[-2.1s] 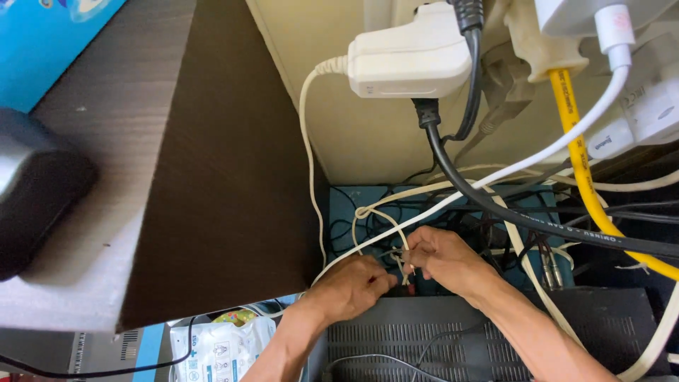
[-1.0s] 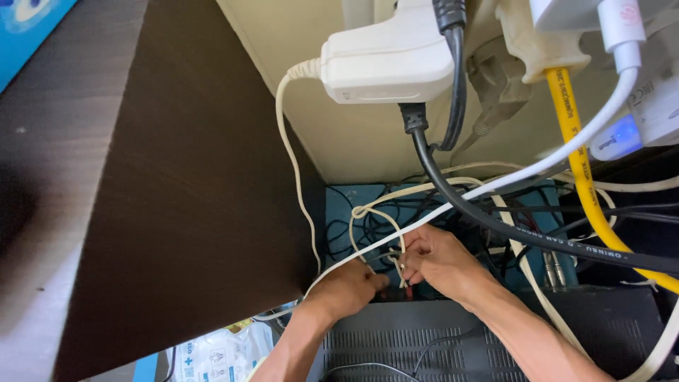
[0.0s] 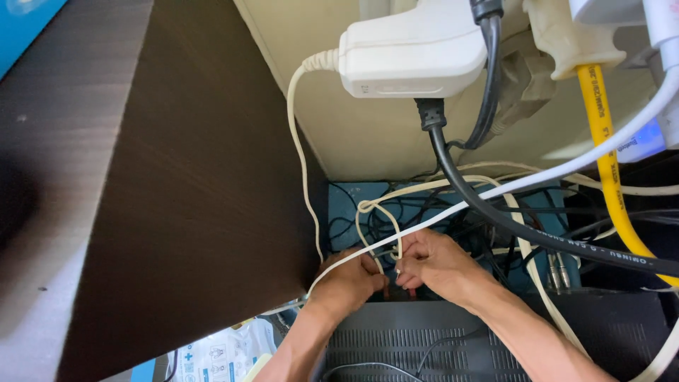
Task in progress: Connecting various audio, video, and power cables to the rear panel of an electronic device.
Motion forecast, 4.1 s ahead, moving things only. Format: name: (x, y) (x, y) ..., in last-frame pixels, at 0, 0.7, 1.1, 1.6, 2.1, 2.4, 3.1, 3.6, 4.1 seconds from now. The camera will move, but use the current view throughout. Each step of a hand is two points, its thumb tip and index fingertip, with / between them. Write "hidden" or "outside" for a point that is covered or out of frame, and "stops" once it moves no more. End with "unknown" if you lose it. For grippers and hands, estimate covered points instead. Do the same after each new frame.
left hand: (383, 281)/(379, 285) (385, 276)/(380, 301) (386, 276)/(382, 295) (396, 285)/(396, 288) (399, 288)/(396, 285) (401, 285)/(396, 285) (394, 266)/(397, 290) (396, 264)/(387, 294) (400, 267)/(392, 288)

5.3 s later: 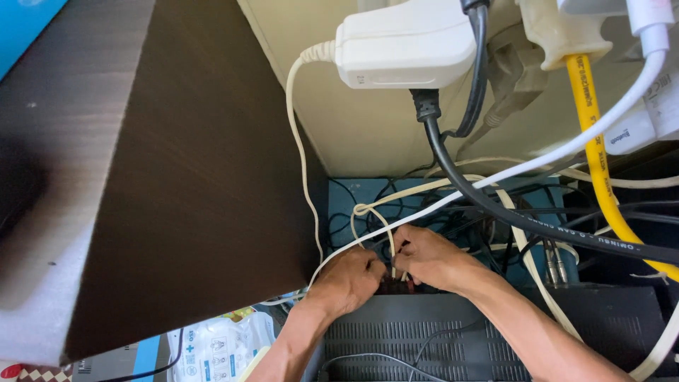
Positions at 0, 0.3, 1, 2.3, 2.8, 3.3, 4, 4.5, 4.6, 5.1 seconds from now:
left hand: (378, 262)/(373, 283) (374, 255)/(381, 262) (373, 254)/(379, 258) (375, 254)/(381, 259) (375, 255)/(381, 258) (374, 253)/(379, 255) (387, 254)/(395, 263) (387, 268)/(389, 271) stops
right hand: (398, 261)/(395, 260) (396, 261)/(395, 260) (395, 263)/(393, 259) (395, 262)/(391, 258) (395, 259)/(391, 258) (397, 258)/(390, 257) (405, 246)/(399, 245) (402, 250)/(398, 255) (401, 253)/(397, 258) (399, 256)/(394, 259)

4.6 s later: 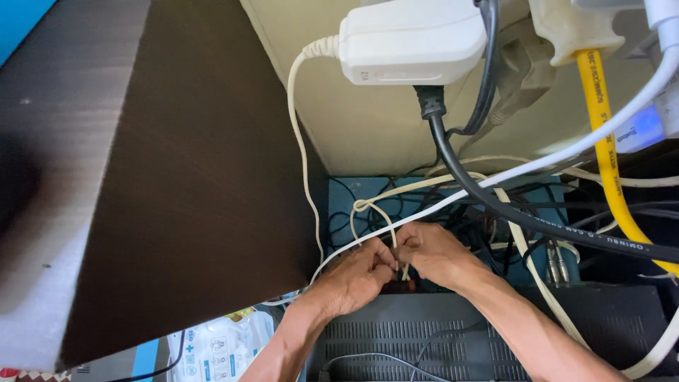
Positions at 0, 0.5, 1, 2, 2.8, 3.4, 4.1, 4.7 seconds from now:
left hand: (388, 270)/(391, 271) (384, 269)/(390, 270) (381, 272)/(387, 273) (375, 272)/(388, 274) (372, 268)/(385, 271) (370, 263)/(384, 263) (385, 277)/(383, 290) (390, 273)/(383, 290)

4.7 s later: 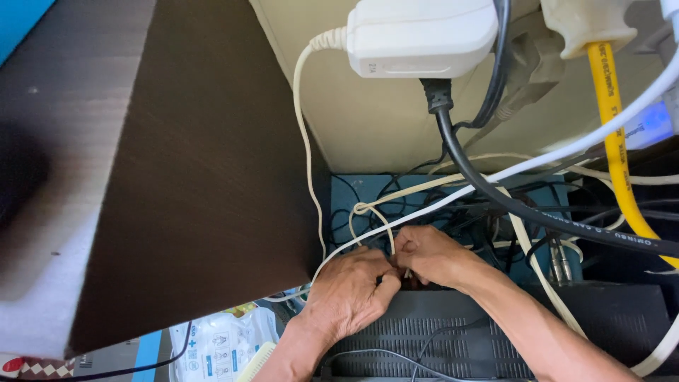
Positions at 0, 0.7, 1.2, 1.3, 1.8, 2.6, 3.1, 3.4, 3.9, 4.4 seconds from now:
left hand: (390, 271)/(383, 288) (391, 272)/(386, 287) (390, 273)/(388, 285) (390, 276)/(391, 286) (398, 280)/(391, 275) (400, 278)/(394, 276) (398, 277)/(393, 276) (400, 279)/(394, 277) (384, 265)/(383, 258) (395, 254)/(392, 258)
right hand: (397, 259)/(397, 259) (396, 259)/(398, 259) (399, 261)/(400, 260) (399, 263)/(397, 260) (395, 261)/(391, 258) (393, 255)/(394, 258) (392, 255)/(394, 257) (393, 253)/(395, 258) (420, 252)/(414, 253) (406, 259)/(403, 253)

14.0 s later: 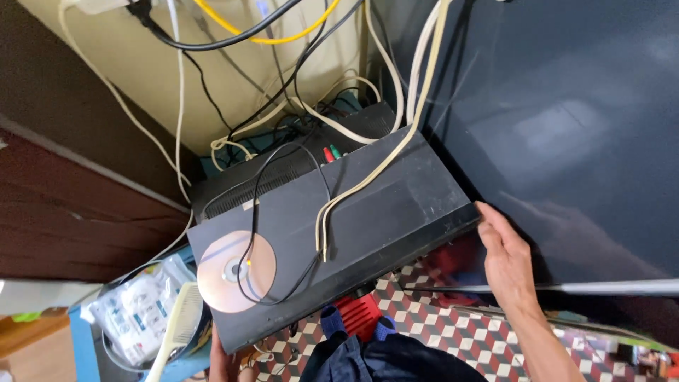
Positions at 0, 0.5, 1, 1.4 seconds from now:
black DVD player: (337, 233) (346, 231) (350, 228) (339, 235)
left hand: (232, 344)/(213, 321) (235, 371)/(216, 327) (226, 373)/(221, 330) (234, 366)/(223, 330)
right hand: (485, 227)/(480, 204) (493, 207)/(469, 196) (481, 204)/(469, 193) (491, 206)/(480, 201)

